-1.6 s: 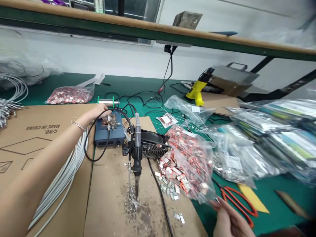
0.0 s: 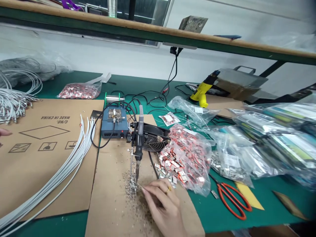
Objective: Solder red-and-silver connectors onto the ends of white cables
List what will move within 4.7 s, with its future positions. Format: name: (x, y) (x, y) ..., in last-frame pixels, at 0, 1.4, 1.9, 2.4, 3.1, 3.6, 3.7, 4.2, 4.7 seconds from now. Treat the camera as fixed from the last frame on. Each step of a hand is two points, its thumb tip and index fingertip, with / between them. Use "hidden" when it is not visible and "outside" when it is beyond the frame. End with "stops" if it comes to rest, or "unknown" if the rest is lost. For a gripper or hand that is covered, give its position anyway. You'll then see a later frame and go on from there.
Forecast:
white cable: hidden hidden (26, 174) outside outside (101, 224) (102, 222) stops
red-and-silver connector: hidden hidden (68, 118) (153, 219) (145, 213) (138, 184) stops

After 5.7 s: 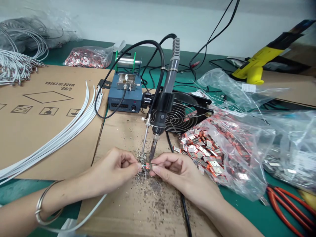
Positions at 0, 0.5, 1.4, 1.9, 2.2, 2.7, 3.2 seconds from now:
white cable: (97, 205) (97, 206) outside outside outside (93, 200) (96, 200)
red-and-silver connector: (150, 167) (152, 166) (161, 194) outside (163, 214) (151, 165) (153, 164)
left hand: (142, 166)/(138, 177) (142, 166)/(138, 176) (152, 191)/(147, 203) outside (153, 211)/(145, 222) (145, 164)/(139, 173) (145, 163)/(140, 174)
right hand: (150, 170)/(150, 166) (150, 170)/(151, 165) (160, 199)/(158, 195) outside (158, 221)/(156, 208) (152, 166)/(149, 162) (152, 166)/(149, 163)

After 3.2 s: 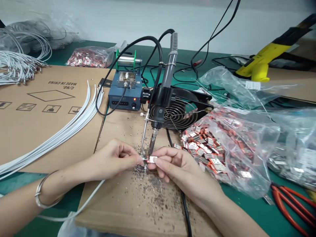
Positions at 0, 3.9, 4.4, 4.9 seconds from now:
white cable: (95, 192) hidden hidden outside
left hand: (144, 158)/(139, 169) (108, 45)/(107, 51) (116, 39)/(114, 41) outside

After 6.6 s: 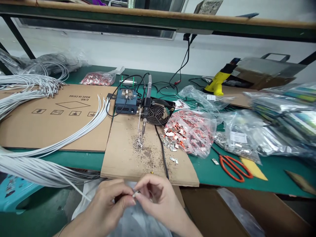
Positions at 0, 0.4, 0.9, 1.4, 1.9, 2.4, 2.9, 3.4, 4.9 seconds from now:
white cable: (81, 194) (84, 195) (72, 201) (76, 196) (121, 169) (111, 168) (114, 158) (113, 156) (119, 151)
red-and-silver connector: hidden hidden hidden hidden hidden hidden (177, 149) (163, 145) (146, 135)
left hand: (136, 196)/(132, 206) (138, 193)/(131, 204) (132, 196)/(127, 213) (135, 195)/(130, 211) (126, 170)/(122, 179) (132, 154)/(128, 157) (139, 141)/(133, 145) (139, 140)/(137, 141) (142, 137)/(143, 142)
right hand: (134, 194)/(135, 195) (138, 187)/(140, 197) (134, 203)/(132, 203) (132, 200)/(137, 205) (184, 145)/(181, 145) (180, 142)/(181, 146) (183, 147)/(179, 151) (166, 145)/(164, 147) (145, 135)/(145, 137)

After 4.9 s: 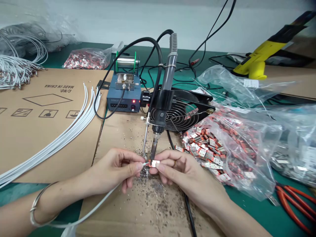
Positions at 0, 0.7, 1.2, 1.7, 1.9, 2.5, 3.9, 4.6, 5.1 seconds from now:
white cable: (103, 201) (102, 199) (98, 202) (95, 202) (95, 203) (95, 204) (97, 204) (97, 215) (95, 214)
red-and-silver connector: (154, 163) (153, 163) (152, 164) (153, 165) (154, 164) (153, 164) (153, 166) (151, 180) (153, 171)
left hand: (147, 166)/(148, 173) (148, 166)/(148, 168) (147, 168)/(143, 174) (146, 165)/(144, 174) (146, 166)/(146, 174) (147, 165)/(145, 174) (146, 168)/(144, 175) (147, 178)/(146, 188) (144, 172)/(144, 180)
right hand: (153, 166)/(152, 163) (152, 165)/(152, 161) (150, 166)/(151, 162) (152, 166)/(151, 162) (153, 165)/(151, 162) (152, 166)/(152, 163) (150, 169)/(151, 164) (155, 176)/(147, 177) (150, 175)/(148, 171)

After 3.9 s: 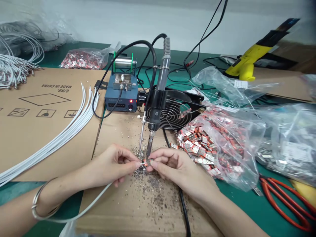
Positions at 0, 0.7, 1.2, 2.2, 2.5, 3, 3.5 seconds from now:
white cable: (96, 199) (97, 209) (95, 208) (92, 210) (92, 210) (91, 211) (90, 212)
red-and-silver connector: (149, 162) (147, 176) (149, 167) (150, 163) stops
left hand: (143, 164)/(141, 171) (144, 173)/(143, 183) (141, 168)/(141, 176) (141, 166)/(142, 171) stops
right hand: (147, 165)/(147, 160) (151, 171)/(144, 173) (146, 171)/(145, 167) (148, 166)/(148, 164) stops

